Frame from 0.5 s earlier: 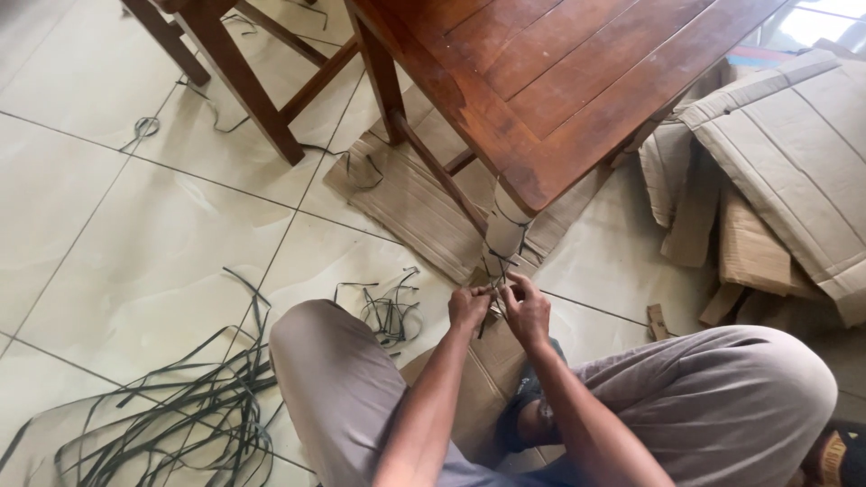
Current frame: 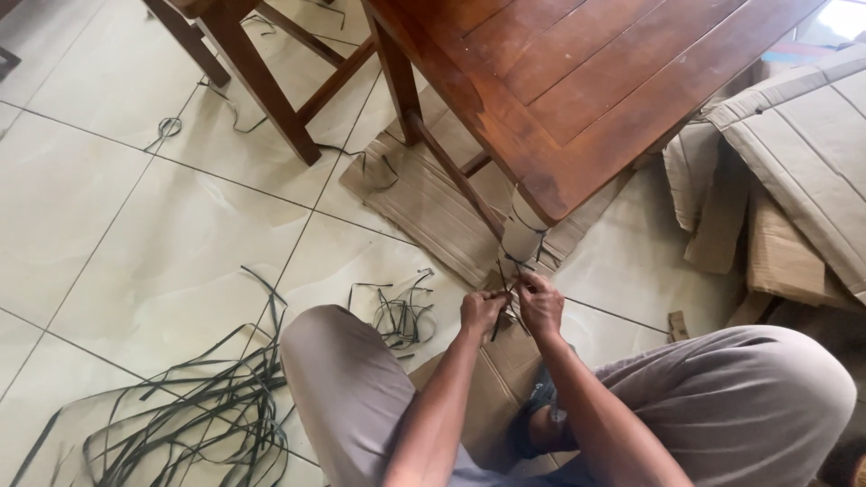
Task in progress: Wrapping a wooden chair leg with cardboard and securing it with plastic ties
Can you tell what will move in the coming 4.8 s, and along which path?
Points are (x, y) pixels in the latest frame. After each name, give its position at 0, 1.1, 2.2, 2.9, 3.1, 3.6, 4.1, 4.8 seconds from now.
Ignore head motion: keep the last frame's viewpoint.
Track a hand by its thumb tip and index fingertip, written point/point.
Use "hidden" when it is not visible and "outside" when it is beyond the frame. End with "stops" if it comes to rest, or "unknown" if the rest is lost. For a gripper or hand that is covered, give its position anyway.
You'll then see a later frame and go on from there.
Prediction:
black plastic tie: (509, 291) (511, 297) (504, 290) (505, 288) (504, 287) (507, 292) (506, 291) (513, 273)
left hand: (503, 301)/(503, 303) (509, 302)/(508, 302) (498, 298)/(497, 295) (507, 290)/(501, 292) (504, 288)/(501, 287) (493, 273)/(508, 290) (508, 299)/(504, 293) (481, 278)/(479, 276)
right hand: (512, 280)/(515, 276) (520, 298)/(520, 304) (513, 299)/(513, 296) (509, 299)/(509, 299) (509, 297)/(509, 298) (511, 295)/(509, 301) (513, 299)/(508, 295) (540, 281)/(538, 278)

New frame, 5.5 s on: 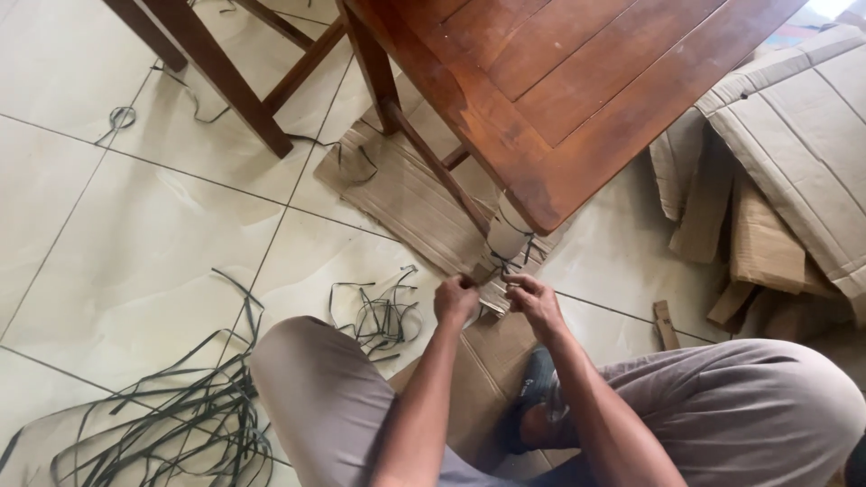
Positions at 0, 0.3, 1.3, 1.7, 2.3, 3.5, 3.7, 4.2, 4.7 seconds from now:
left hand: (477, 290)/(477, 286) (493, 293)/(493, 292) (495, 274)/(496, 276) (496, 275)/(498, 279) (493, 277)/(485, 283) (490, 286)/(481, 278) (489, 287)/(479, 274) (485, 271)/(479, 263) (471, 234)/(474, 230)
right hand: (507, 289)/(505, 277) (510, 284)/(504, 276) (502, 281)/(507, 282) (502, 275)/(502, 280) (498, 284)/(498, 285) (511, 286)/(511, 284) (518, 284)/(520, 285) (522, 283)/(525, 286) (545, 243)/(546, 232)

